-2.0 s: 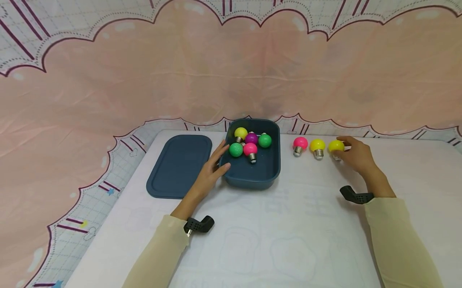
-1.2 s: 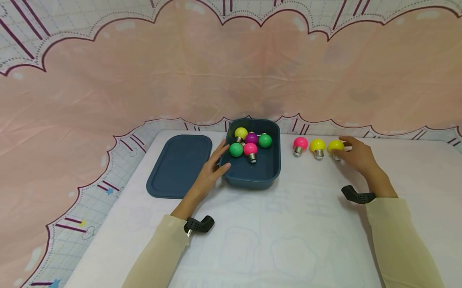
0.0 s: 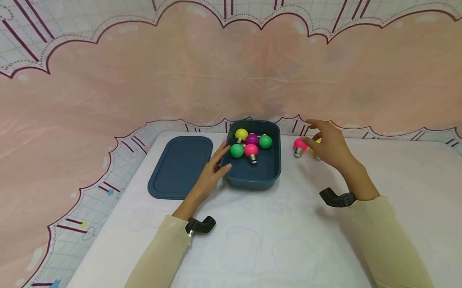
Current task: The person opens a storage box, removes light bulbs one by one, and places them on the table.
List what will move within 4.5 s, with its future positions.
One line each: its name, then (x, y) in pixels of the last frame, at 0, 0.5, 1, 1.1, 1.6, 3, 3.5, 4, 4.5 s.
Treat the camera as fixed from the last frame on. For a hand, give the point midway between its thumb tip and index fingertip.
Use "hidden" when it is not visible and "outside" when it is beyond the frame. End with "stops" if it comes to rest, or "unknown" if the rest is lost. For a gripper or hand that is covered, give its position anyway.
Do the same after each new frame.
pink light bulb: (251, 152) (251, 152) (251, 152) (251, 152) (250, 151) (249, 152) (262, 145) (292, 133) (319, 129)
right hand: (298, 130) (262, 136) (246, 147) (245, 148) (243, 151) (242, 153) (254, 146) (285, 135) (312, 131)

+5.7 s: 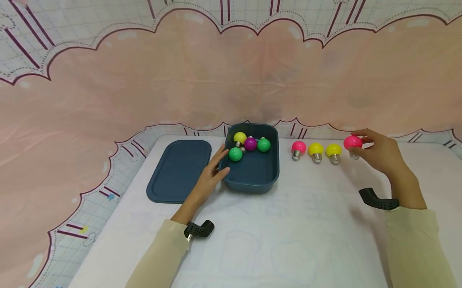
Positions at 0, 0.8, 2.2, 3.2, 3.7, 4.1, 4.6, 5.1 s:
pink light bulb: (353, 145) (353, 154) (350, 156) stops
right hand: (344, 141) (345, 151) (344, 152) (345, 150) (346, 149) (352, 140) (331, 130) (270, 139)

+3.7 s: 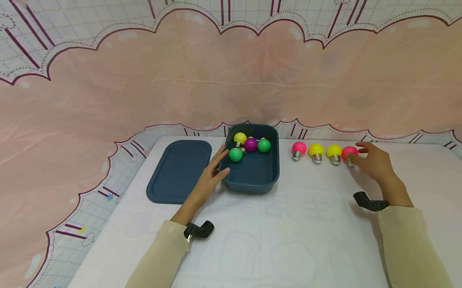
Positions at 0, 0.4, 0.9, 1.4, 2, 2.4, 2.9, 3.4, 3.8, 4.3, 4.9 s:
right hand: (346, 150) (352, 141) (331, 130) (270, 139) (232, 155) (231, 159) (232, 159) (230, 157) (232, 157) (229, 163) (234, 163)

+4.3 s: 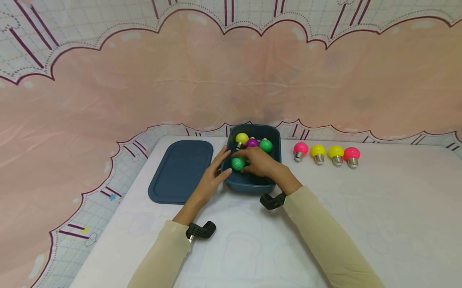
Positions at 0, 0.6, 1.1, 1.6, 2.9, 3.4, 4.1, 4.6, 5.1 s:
green light bulb: (238, 163) (241, 163) (253, 150) (276, 149) (301, 169) (300, 171) (300, 171) (299, 171) (296, 172)
right hand: (231, 164) (236, 163) (248, 151) (270, 149) (295, 168) (294, 169) (294, 168) (294, 167) (296, 165)

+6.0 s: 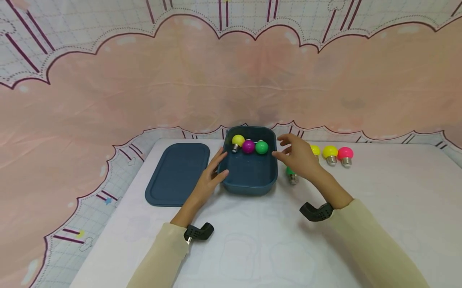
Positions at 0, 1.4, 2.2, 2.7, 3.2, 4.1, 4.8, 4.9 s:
green light bulb: (261, 147) (259, 146) (250, 159) (249, 163) (246, 164) (242, 166) (271, 149) (277, 149)
right hand: (271, 146) (250, 143) (244, 157) (242, 165) (241, 164) (236, 166) (265, 150) (271, 151)

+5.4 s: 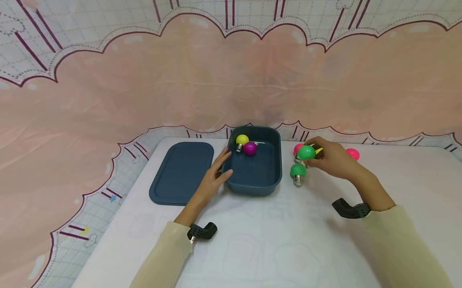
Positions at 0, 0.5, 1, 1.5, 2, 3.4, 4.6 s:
green light bulb: (306, 154) (319, 168) (321, 175) (320, 175) (321, 176) (321, 177) hidden
right hand: (300, 154) (312, 167) (313, 173) (311, 173) (312, 173) (298, 151) (252, 143)

